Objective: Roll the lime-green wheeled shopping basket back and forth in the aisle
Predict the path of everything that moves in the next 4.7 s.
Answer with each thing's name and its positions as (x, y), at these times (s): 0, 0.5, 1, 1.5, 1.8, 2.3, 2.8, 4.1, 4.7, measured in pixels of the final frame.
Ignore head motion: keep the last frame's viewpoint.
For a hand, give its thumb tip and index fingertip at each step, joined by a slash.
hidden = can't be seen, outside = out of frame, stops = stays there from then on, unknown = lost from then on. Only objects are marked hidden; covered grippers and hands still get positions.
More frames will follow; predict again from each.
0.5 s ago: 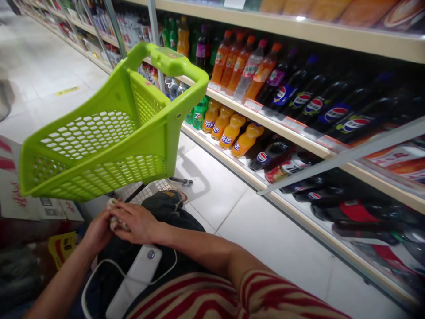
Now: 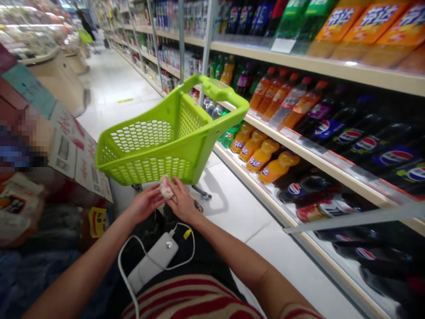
lime-green wheeled shopping basket: (166, 142) (166, 142) (163, 151) (165, 149) (164, 149) (161, 152) (163, 151) (161, 146) (166, 146)
small patterned white cloth: (166, 188) (151, 202) (203, 106) (202, 123) (202, 120) (181, 136) (171, 145) (135, 162) (140, 157)
left hand: (162, 193)/(165, 184) (147, 207)/(151, 199) (123, 217)/(125, 210) (119, 180)/(116, 165) (119, 181)/(122, 159) (115, 184)/(117, 161) (115, 188)/(114, 165) (120, 179)/(115, 162) (143, 162)/(140, 156)
right hand: (167, 199)/(166, 182) (155, 204)/(144, 189) (208, 107)/(200, 99) (201, 134)/(196, 124) (202, 128)/(198, 122) (183, 144)/(177, 137) (173, 149)/(168, 143) (136, 165)/(133, 155) (147, 160)/(134, 148)

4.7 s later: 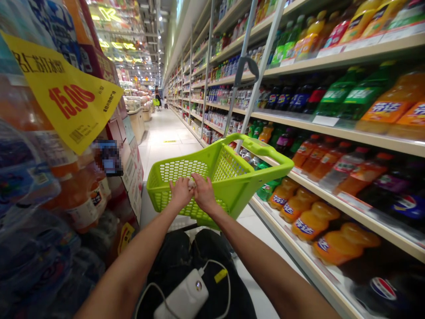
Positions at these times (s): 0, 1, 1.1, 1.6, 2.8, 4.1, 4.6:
lime-green wheeled shopping basket: (207, 180) (200, 175) (199, 175) (200, 175) (204, 174) (206, 170) (201, 169)
small patterned white cloth: (191, 183) (167, 179) (159, 177) (171, 178) (179, 179) (188, 178) (195, 177)
left hand: (192, 188)/(190, 183) (166, 184)/(167, 176) (160, 182)/(160, 175) (170, 182)/(172, 175) (178, 184)/(181, 175) (176, 193)/(176, 175) (177, 189)/(179, 175)
right hand: (197, 187)/(190, 175) (198, 186)/(193, 174) (196, 186)/(192, 173) (194, 186)/(190, 174) (209, 186)/(205, 171) (187, 183)/(183, 179) (197, 178)/(194, 175)

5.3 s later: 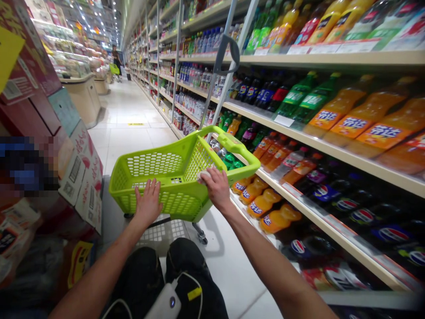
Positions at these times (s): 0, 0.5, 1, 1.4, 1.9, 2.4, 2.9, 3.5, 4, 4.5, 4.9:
small patterned white cloth: (204, 176) (214, 174) (231, 169) (224, 170) (214, 171) (205, 169) (185, 174) (183, 174) (159, 179) (138, 191) (123, 206)
left hand: (159, 201)/(159, 183) (170, 204)/(172, 184) (169, 205)/(170, 184) (160, 203)/(159, 183) (147, 206)/(146, 184) (144, 202)/(144, 182) (132, 203)/(126, 183) (128, 204)/(122, 185) (126, 204)/(122, 185) (130, 194)/(132, 189) (131, 209)/(130, 204)
right hand: (207, 180)/(202, 175) (214, 180)/(211, 174) (228, 177)/(229, 166) (220, 178)/(221, 168) (216, 180)/(211, 169) (202, 176)/(199, 169) (186, 180)/(182, 174) (184, 177)/(179, 171) (161, 183)/(155, 177) (139, 193)/(141, 185) (129, 227)/(122, 207)

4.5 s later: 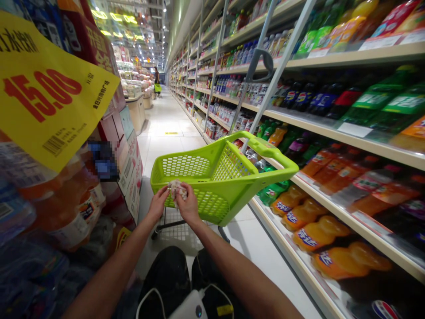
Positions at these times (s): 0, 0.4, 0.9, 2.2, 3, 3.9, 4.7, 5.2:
small patterned white cloth: (177, 189) (163, 200) (164, 213) (157, 209) (169, 190) (183, 201) (199, 198) (206, 201)
left hand: (170, 190)/(171, 186) (170, 204)/(168, 200) (164, 227)/(168, 214) (153, 221)/(159, 210) (157, 218)/(156, 203) (172, 220)/(173, 202) (181, 217)/(184, 199) (188, 216)/(193, 199)
right hand: (178, 191)/(180, 184) (166, 220)/(163, 200) (171, 216)/(163, 207) (159, 216)/(152, 210) (168, 204)/(161, 198) (184, 215)/(178, 208) (200, 212)/(194, 204) (206, 216)/(200, 208)

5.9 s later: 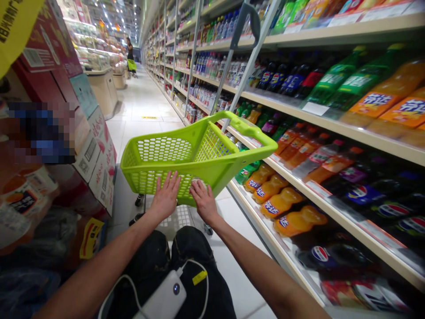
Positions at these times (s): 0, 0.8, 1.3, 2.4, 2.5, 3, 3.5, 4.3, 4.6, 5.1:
small patterned white cloth: (196, 184) (218, 174) (219, 181) (269, 154) (255, 162) (261, 149) (219, 174) (212, 160) (199, 168) (185, 165)
left hand: (173, 196)/(180, 178) (196, 192)/(204, 177) (206, 193)/(215, 177) (221, 190)/(229, 173) unknown
right hand: (196, 196)/(189, 189) (215, 187)/(209, 177) (217, 191)/(210, 182) (264, 167)/(264, 151) (250, 174)/(246, 161) (254, 165)/(254, 148) (219, 186)/(212, 176) (208, 177)/(200, 166) (195, 184)/(187, 175) (184, 179)/(176, 170)

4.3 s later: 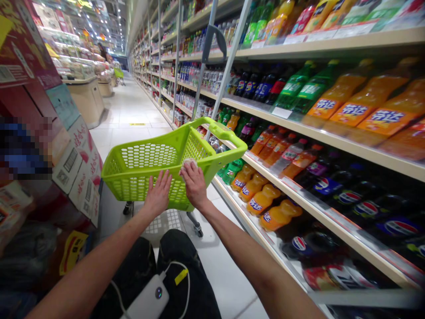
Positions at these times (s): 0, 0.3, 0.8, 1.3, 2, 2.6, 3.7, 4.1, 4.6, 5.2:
lime-green wheeled shopping basket: (166, 167) (167, 166) (165, 166) (166, 168) (167, 168) (167, 169) (167, 165) (170, 166) (165, 162) (164, 158)
small patterned white cloth: (189, 165) (179, 173) (165, 171) (154, 174) (138, 171) (124, 173) (146, 165) (196, 153) (192, 153) (176, 155)
right hand: (187, 180)/(179, 171) (176, 188)/(168, 180) (164, 184)/(156, 176) (152, 190)/(143, 182) (136, 187)/(128, 179) (122, 192)/(113, 183) (143, 176)/(137, 170) (196, 165)/(189, 156) (193, 162)/(187, 156) (176, 163)/(170, 158)

